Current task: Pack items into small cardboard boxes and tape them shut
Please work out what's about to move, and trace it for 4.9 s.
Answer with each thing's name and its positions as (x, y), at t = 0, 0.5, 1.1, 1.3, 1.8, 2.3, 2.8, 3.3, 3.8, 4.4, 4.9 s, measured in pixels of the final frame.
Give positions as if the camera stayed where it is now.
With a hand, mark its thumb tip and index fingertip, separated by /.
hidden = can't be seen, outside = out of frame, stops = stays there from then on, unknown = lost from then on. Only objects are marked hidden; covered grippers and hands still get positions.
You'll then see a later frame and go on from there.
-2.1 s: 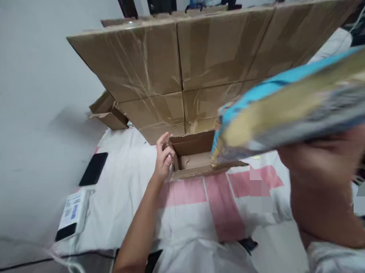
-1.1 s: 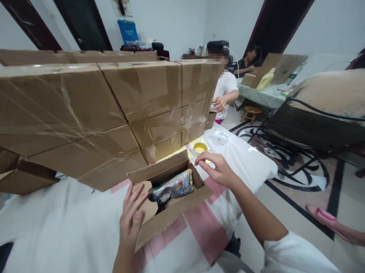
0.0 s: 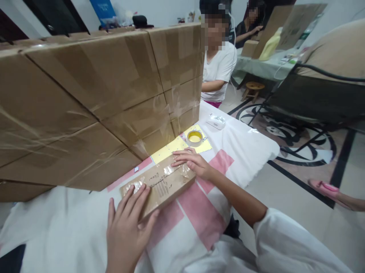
small cardboard box with printed text: (160, 186) (151, 176) (146, 176) (146, 176) (146, 176) (146, 176) (146, 176) (146, 176) (146, 176) (146, 176) (146, 171)
small white label dispenser: (216, 121) (217, 120) (206, 162) (199, 180) (196, 181) (196, 181) (194, 182) (197, 175) (215, 120) stops
left hand: (152, 208)/(150, 188) (149, 195)/(144, 178) (174, 185)/(173, 174) (194, 186)/(190, 180) (189, 184)/(188, 188) (186, 184)/(184, 189) (182, 189)/(180, 195) (172, 193)/(171, 197) (172, 195)/(171, 198) (164, 197)/(165, 197) (149, 185)/(141, 167)
right hand: (186, 163)/(174, 161) (215, 125)/(221, 118) (212, 169)/(204, 155) (205, 186)/(194, 174) (201, 189)/(192, 177) (200, 188)/(192, 177) (200, 187)/(192, 177) (204, 181)/(197, 168) (213, 124)/(218, 120) (169, 203)/(168, 199) (151, 162)/(157, 164)

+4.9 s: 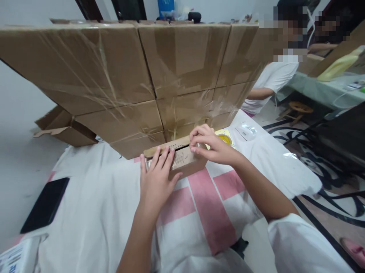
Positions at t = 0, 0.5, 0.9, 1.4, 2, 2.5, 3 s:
small cardboard box with printed text: (178, 157) (174, 158) (174, 157) (177, 161) (237, 185) (273, 99) (247, 107)
left hand: (177, 170)/(174, 152) (176, 172)/(179, 155) (176, 171)/(179, 159) (172, 176)/(179, 164) (201, 192)/(213, 172) (194, 183)/(198, 171) (190, 180)/(190, 184)
right hand: (190, 150)/(192, 154) (178, 151)/(180, 155) (177, 152)/(181, 153) (199, 179)/(191, 143) (261, 215)/(261, 176) (273, 112)/(299, 99) (244, 103)/(256, 98)

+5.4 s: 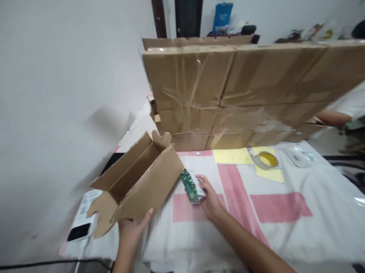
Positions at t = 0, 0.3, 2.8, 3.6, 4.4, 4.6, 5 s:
small cardboard box with glossy taped flaps: (137, 182) (192, 174) (244, 197) (254, 183) (236, 189) (233, 189) (231, 192)
green and white tube: (192, 186) (260, 200) (239, 189) hidden hidden hidden hidden
left hand: (150, 206)/(141, 201) (180, 201)/(173, 193) (201, 196)/(197, 188) (210, 204)/(207, 185) (211, 202)/(208, 185) stops
right hand: (198, 184)/(197, 178) (276, 196)/(251, 191) (296, 198)/(264, 182) (282, 196)/(264, 174) (266, 171)/(267, 158) (269, 169)/(265, 160) (276, 164)/(282, 157)

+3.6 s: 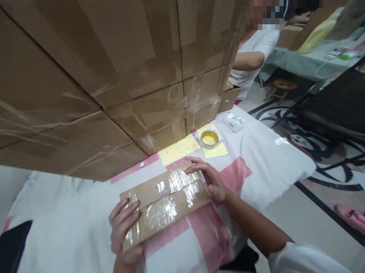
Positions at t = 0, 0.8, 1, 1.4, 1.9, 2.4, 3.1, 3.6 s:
small white label dispenser: (233, 121) (233, 121) (233, 121) (233, 121) (233, 126) (219, 170) (218, 170) (220, 174)
small cardboard box with glossy taped flaps: (164, 205) (166, 203) (165, 203) (166, 206) (164, 195) (171, 207) stops
left hand: (140, 246)/(139, 216) (143, 239)/(138, 215) (143, 238)/(138, 214) (142, 237)/(137, 213) (148, 218)/(140, 208) (175, 229)/(173, 218) (212, 175)/(206, 169) (213, 175)/(212, 178)
right hand: (209, 191)/(191, 171) (204, 156)/(202, 141) (212, 148)/(207, 140) (216, 140)/(219, 130) (234, 134)/(239, 125) (232, 176)/(224, 159) (223, 179)/(213, 164) (225, 181)/(215, 167)

